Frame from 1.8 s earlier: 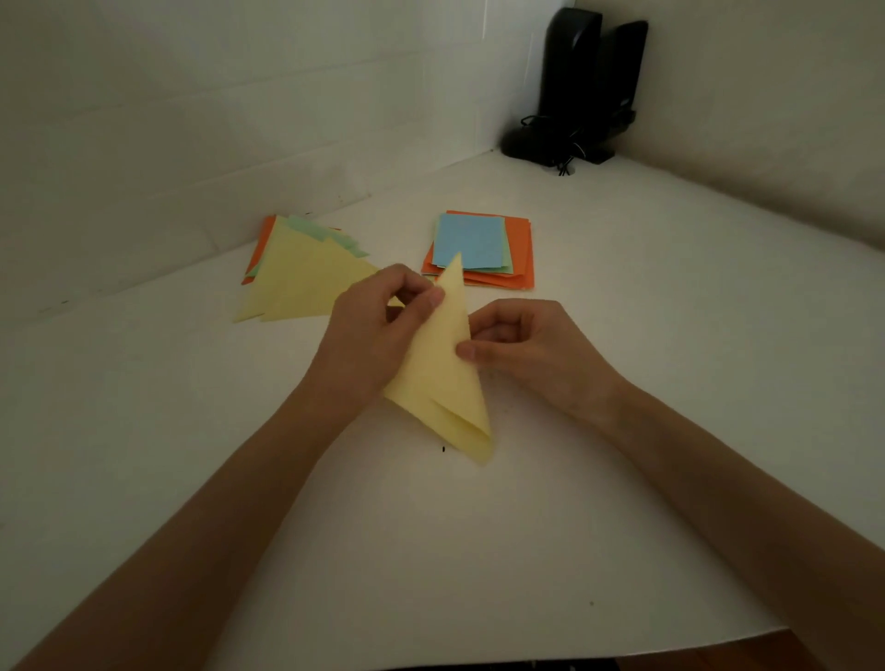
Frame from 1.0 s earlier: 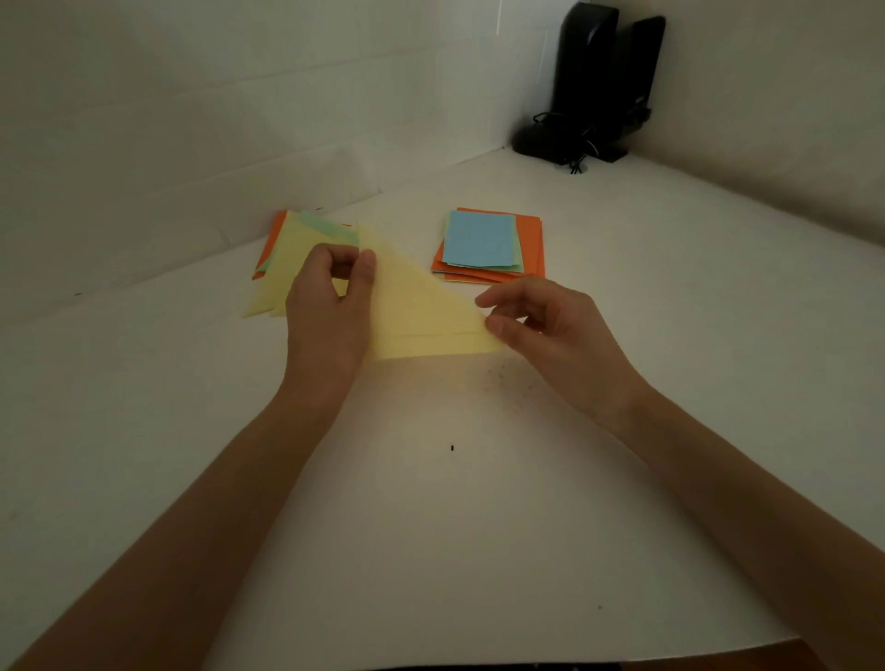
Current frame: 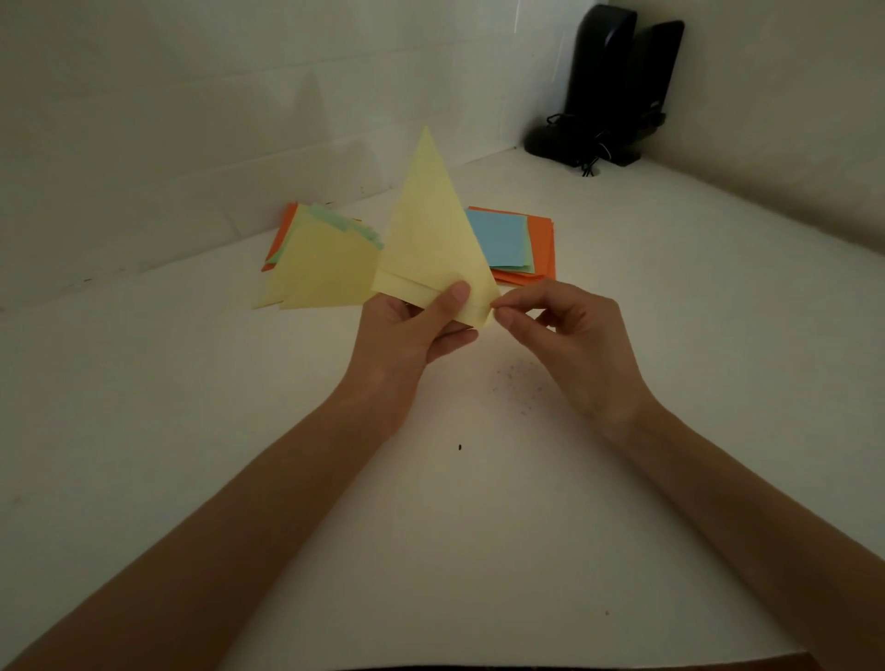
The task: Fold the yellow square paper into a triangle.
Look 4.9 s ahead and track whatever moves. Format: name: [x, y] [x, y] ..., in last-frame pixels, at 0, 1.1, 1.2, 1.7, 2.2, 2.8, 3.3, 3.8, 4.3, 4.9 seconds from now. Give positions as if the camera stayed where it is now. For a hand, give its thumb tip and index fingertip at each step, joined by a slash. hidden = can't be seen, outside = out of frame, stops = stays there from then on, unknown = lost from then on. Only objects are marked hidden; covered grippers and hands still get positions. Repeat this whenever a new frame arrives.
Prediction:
yellow square paper: [431, 242] [444, 241] [446, 240] [426, 262] [436, 255] [459, 241] [454, 250] [456, 250] [442, 294] [428, 302]
left hand: [463, 285]/[464, 268] [496, 324]/[492, 290] [501, 316]/[498, 287] [456, 284]/[458, 271] [441, 288]/[454, 271] [502, 303]/[501, 279] [462, 280]/[478, 292] [456, 273]/[450, 266] [413, 257]/[429, 279] [398, 257]/[396, 246]
right hand: [495, 309]/[494, 304] [501, 314]/[498, 293] [505, 309]/[496, 298] [508, 321]/[495, 302] [511, 294]/[513, 296] [520, 301]/[516, 280] [504, 312]/[510, 302] [517, 305]/[519, 294] [522, 300]/[512, 297] [502, 331]/[495, 301]

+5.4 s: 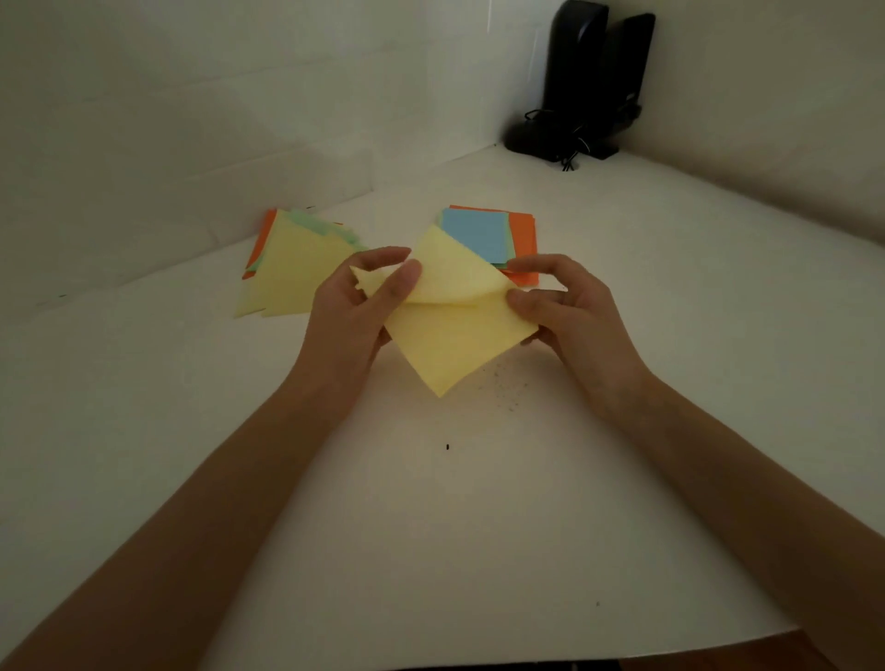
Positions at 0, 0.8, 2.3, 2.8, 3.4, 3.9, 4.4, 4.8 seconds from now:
yellow square paper: [445, 307] [414, 283] [428, 266] [440, 258] [451, 379] [460, 342] stops
left hand: [423, 258]/[412, 257] [373, 257]/[375, 248] [401, 244]/[437, 280] [403, 270]/[424, 282] [465, 318]/[457, 332] [407, 321]/[396, 330] [440, 369]/[433, 359] [456, 366]/[438, 338]
right hand: [509, 295]/[502, 272] [494, 318]/[478, 294] [506, 300]/[480, 285] [495, 300]/[495, 304] [479, 336]/[474, 344] [512, 318]/[506, 319] [534, 341]/[493, 301] [546, 385]/[486, 360]

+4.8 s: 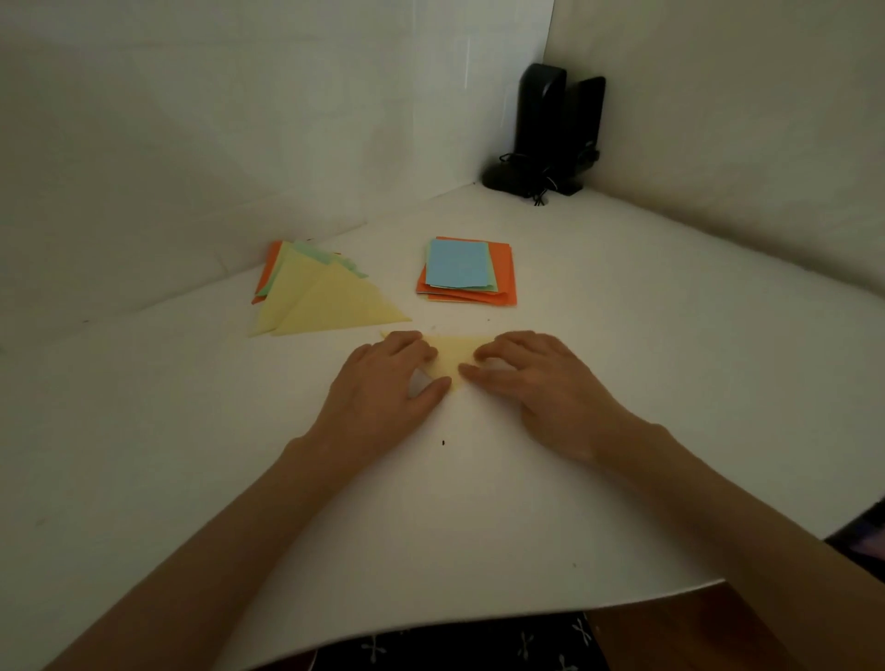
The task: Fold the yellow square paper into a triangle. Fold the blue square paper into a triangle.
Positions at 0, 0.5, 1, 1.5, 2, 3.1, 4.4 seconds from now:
yellow square paper: [451, 354] [447, 357] [458, 355] [462, 376] [333, 305] [325, 297] [325, 297]
blue square paper: [458, 264] [458, 264] [458, 264] [458, 264] [462, 254] [461, 368] [460, 358]
left hand: [448, 375]/[430, 352] [439, 370]/[406, 342] [443, 336]/[435, 317] [479, 350]/[462, 338] [317, 322]/[277, 254] [449, 360]/[438, 328] [468, 342]/[467, 312]
right hand: [526, 388]/[473, 370] [532, 393]/[482, 358] [529, 364]/[474, 352] [534, 318]/[498, 297] [477, 272]/[474, 280] [503, 363]/[485, 367] [478, 340]/[485, 343]

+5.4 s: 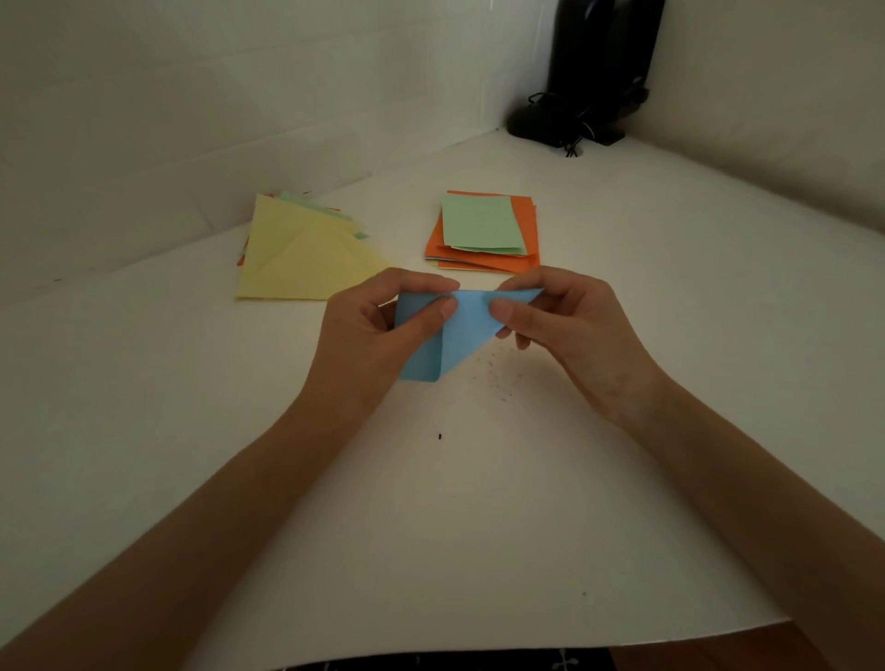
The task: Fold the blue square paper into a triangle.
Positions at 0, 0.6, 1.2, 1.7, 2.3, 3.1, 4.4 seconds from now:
blue square paper: [451, 329] [458, 332] [448, 332] [437, 328] [446, 376] [450, 352] [445, 318]
left hand: [452, 300]/[452, 287] [461, 304]/[456, 279] [449, 295]/[448, 285] [439, 292]/[437, 282] [466, 326]/[470, 325] [456, 301]/[467, 276] [413, 269]/[416, 274]
right hand: [491, 303]/[490, 296] [492, 305]/[494, 298] [494, 300]/[489, 294] [509, 290]/[490, 285] [488, 315]/[475, 308] [480, 310]/[471, 335] [496, 315]/[487, 292]

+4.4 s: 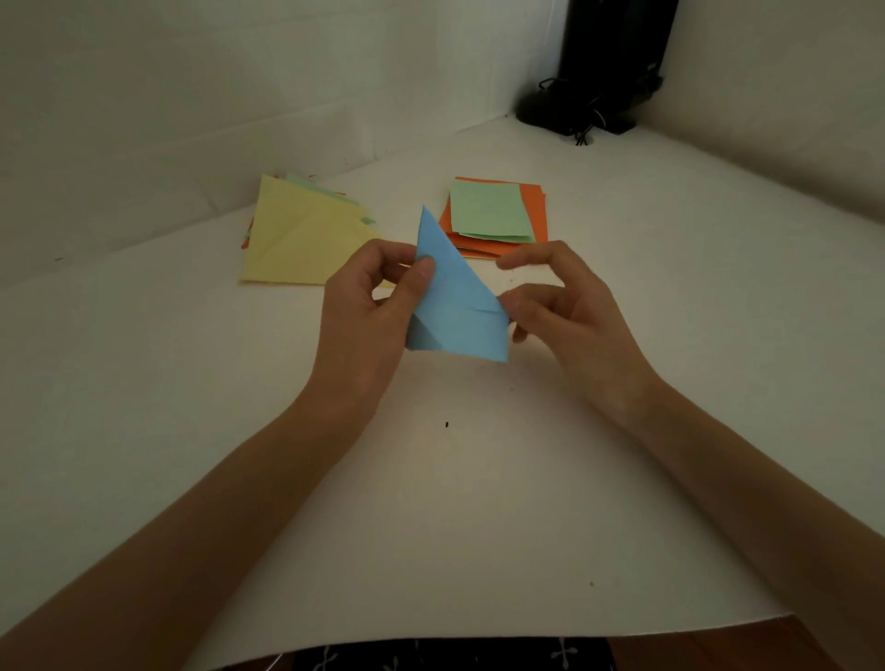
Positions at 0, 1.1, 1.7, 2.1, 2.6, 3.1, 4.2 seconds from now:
blue square paper: [456, 304] [447, 264] [465, 262] [468, 268] [454, 266] [443, 275] [486, 366]
left hand: [423, 254]/[426, 259] [446, 278]/[459, 268] [464, 285]/[465, 279] [496, 298]/[484, 279] [477, 305]/[474, 263] [471, 296]/[466, 265] [485, 316]/[483, 321]
right hand: [506, 303]/[499, 279] [495, 307]/[489, 288] [490, 317]/[481, 309] [487, 316]/[499, 303] [495, 311]/[503, 273] [492, 302]/[500, 283] [489, 309]/[484, 306]

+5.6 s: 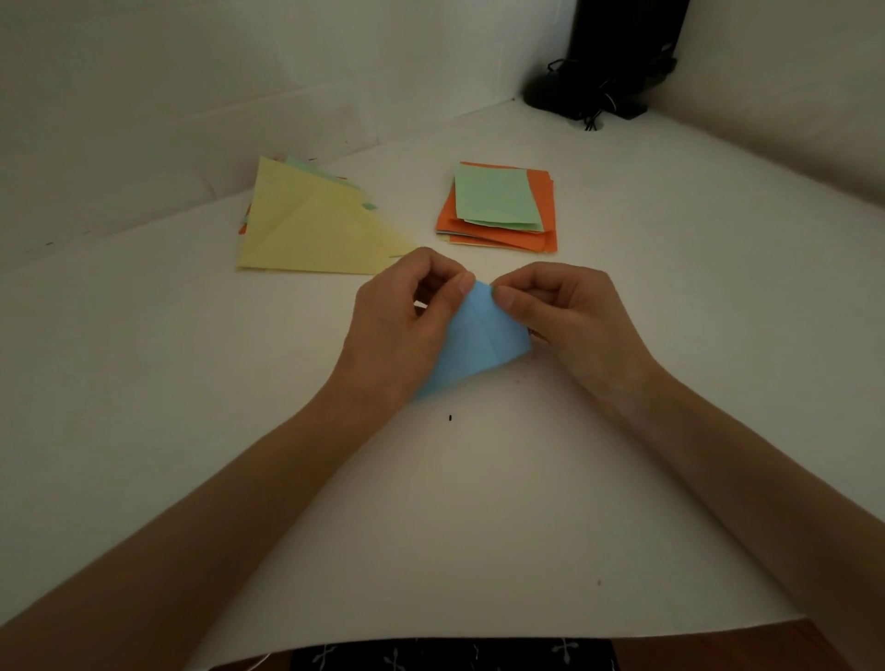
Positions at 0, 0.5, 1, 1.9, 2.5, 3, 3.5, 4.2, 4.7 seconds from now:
blue square paper: [474, 338] [462, 328] [506, 302] [516, 344] [516, 329] [517, 334] [521, 362] [493, 330] [486, 332]
left hand: [469, 273]/[472, 287] [457, 263]/[461, 267] [465, 291]/[460, 292] [467, 312]/[473, 307] [475, 307]/[481, 311] [464, 294]/[482, 311] [484, 326]/[492, 335] [446, 276]/[462, 300] [460, 269]/[469, 290]
right hand: [493, 294]/[485, 298] [481, 295]/[491, 287] [496, 301]/[511, 253] [496, 291]/[494, 297] [496, 303]/[497, 306] [492, 311]/[502, 307] [483, 313]/[485, 320] [505, 296]/[503, 301] [492, 302]/[476, 285]

